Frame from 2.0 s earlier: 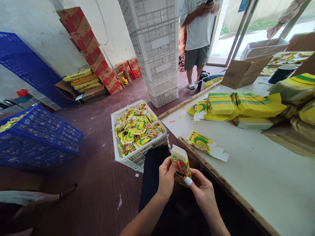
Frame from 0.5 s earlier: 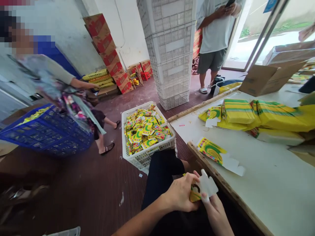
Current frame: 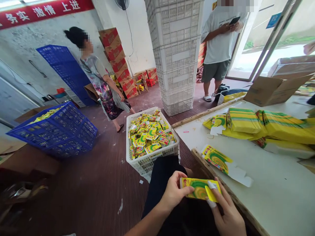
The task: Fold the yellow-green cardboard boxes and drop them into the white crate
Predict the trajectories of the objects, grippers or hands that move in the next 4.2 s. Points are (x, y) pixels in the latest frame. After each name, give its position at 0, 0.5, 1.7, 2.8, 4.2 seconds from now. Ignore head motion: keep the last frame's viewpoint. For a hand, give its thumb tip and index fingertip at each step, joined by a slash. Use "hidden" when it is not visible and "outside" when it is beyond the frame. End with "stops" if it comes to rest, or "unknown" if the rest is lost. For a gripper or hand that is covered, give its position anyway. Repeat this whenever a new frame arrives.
yellow-green cardboard box: (199, 189) (195, 190) (191, 179) hidden hidden
yellow-green cardboard box: (220, 162) (220, 162) (220, 162) (217, 159) (181, 173)
left hand: (196, 189)/(185, 178) (194, 183)/(185, 176) (185, 170)/(180, 167) (176, 174)/(174, 171) (181, 166)/(183, 167)
right hand: (209, 198)/(206, 184) (207, 201)/(200, 193) (206, 192)/(206, 178) (229, 175)/(220, 163) (181, 198)/(184, 185)

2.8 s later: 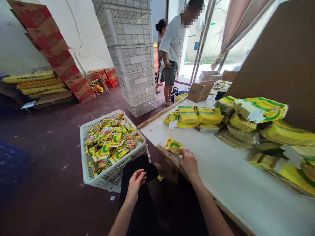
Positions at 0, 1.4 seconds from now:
yellow-green cardboard box: (175, 147) (147, 170)
left hand: (146, 172)/(143, 171) (147, 164)/(150, 164)
right hand: (184, 157)/(178, 150) (150, 194)/(152, 180)

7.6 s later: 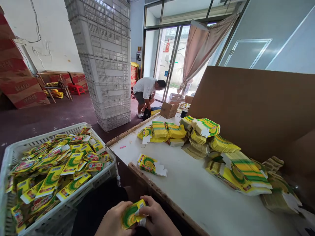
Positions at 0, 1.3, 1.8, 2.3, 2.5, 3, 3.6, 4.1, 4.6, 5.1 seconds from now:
yellow-green cardboard box: (134, 214) (65, 146) stops
yellow-green cardboard box: (150, 165) (147, 163) (144, 163) (115, 197) (122, 192) (129, 201) (134, 209) (128, 207) (128, 207) (130, 197)
left hand: (129, 230)/(136, 211) (121, 205)/(123, 197) (127, 208)/(127, 196) (104, 191)/(117, 187) (117, 189)/(120, 187) (133, 218)/(131, 191) (134, 222)/(135, 205) (126, 219)/(129, 201) (128, 221)/(133, 199) (129, 204)/(119, 188)
right hand: (139, 224)/(132, 220) (155, 173)/(149, 166) (151, 175)/(150, 164) (115, 220)/(123, 201) (125, 205)/(130, 201) (134, 208)/(126, 210) (134, 204)/(129, 191) (134, 213)/(127, 201) (137, 213)/(129, 208) (137, 207)/(135, 197)

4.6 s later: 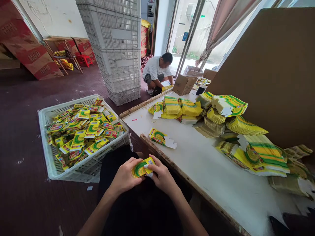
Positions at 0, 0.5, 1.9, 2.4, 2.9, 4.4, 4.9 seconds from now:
yellow-green cardboard box: (143, 168) (144, 161) (84, 113) stops
yellow-green cardboard box: (161, 138) (161, 138) (158, 136) (133, 153) (139, 157) (145, 168) (144, 169)
left hand: (142, 177)/(145, 162) (142, 165)/(134, 153) (116, 140)/(111, 138) (132, 158)/(138, 146) (133, 154)/(137, 152) (145, 178)/(143, 161) (142, 178)/(143, 165)
right hand: (149, 173)/(143, 168) (149, 168)/(148, 161) (164, 144)/(161, 138) (144, 160)/(147, 153) (138, 169)/(143, 161) (148, 169)/(143, 157) (151, 176)/(144, 171)

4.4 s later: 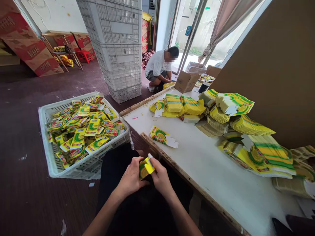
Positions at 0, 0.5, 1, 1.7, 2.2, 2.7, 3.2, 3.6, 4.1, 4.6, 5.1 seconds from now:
yellow-green cardboard box: (146, 168) (145, 168) (143, 163) (143, 165) (140, 157) (94, 116) stops
yellow-green cardboard box: (161, 136) (161, 136) (161, 136) (161, 136) (161, 136) (160, 135) (143, 141) (127, 158) (143, 156) (149, 167) (147, 171)
left hand: (145, 177)/(144, 160) (143, 178)/(143, 164) (137, 160)/(131, 155) (140, 162)/(132, 154) (132, 154)/(127, 150) (93, 130)/(84, 134) (132, 156)/(136, 146) (125, 152)/(132, 151) (130, 154)/(136, 145) (150, 178)/(149, 159) (146, 179)/(151, 163)
right hand: (149, 169)/(144, 156) (152, 175)/(145, 171) (150, 169)/(146, 162) (149, 173)/(145, 168) (149, 165)/(153, 148) (167, 144)/(163, 137) (152, 153)/(155, 145) (131, 179)/(136, 162) (156, 159)/(153, 161) (154, 163)/(157, 148) (145, 173)/(143, 157)

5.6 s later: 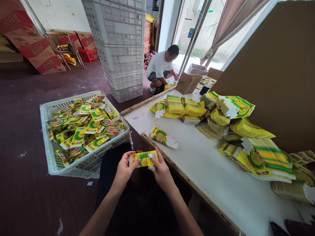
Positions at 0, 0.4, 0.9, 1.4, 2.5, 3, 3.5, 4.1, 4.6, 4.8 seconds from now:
yellow-green cardboard box: (144, 159) (144, 165) (142, 160) (84, 109) stops
yellow-green cardboard box: (162, 137) (162, 137) (162, 137) (161, 135) (137, 155) (147, 161) (153, 171) (149, 161) (144, 164) (141, 165)
left hand: (142, 160)/(135, 153) (142, 161)/(137, 154) (138, 157)/(135, 152) (115, 141)/(110, 139) (130, 154)/(136, 147) (144, 173)/(141, 146) (151, 180)/(155, 160) (148, 169)/(142, 153) (140, 161)/(135, 153) (140, 162)/(135, 153)
right hand: (150, 166)/(147, 154) (150, 168)/(147, 165) (148, 167)/(152, 151) (168, 146)/(165, 139) (135, 171)/(141, 159) (156, 161)/(149, 164) (149, 164)/(144, 154) (155, 162)/(156, 149) (150, 169)/(146, 158) (151, 169)/(143, 161)

